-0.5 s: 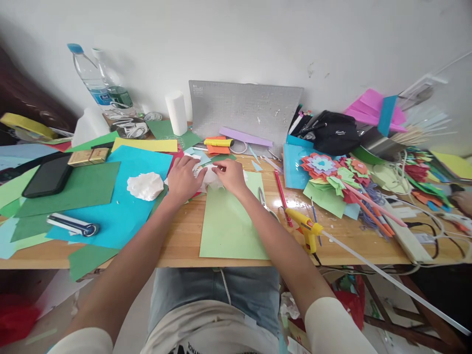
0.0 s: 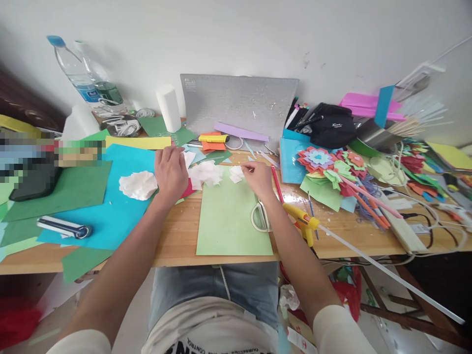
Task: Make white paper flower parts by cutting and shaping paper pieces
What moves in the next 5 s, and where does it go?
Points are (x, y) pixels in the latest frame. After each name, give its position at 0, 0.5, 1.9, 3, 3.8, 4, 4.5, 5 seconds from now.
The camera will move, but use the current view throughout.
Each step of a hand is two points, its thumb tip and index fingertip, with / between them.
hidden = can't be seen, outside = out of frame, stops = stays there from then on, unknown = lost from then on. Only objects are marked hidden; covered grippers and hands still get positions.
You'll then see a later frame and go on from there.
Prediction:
small white paper petal: (237, 174) (222, 174) (223, 176) (223, 177) stops
left hand: (184, 155)/(188, 152) (224, 178)/(217, 165) (226, 179)/(224, 181) (225, 179)/(216, 173) (225, 178)/(224, 176) (224, 179)/(225, 178) stops
right hand: (243, 166)/(240, 167) (226, 175)/(226, 178) (224, 176)/(226, 180) stops

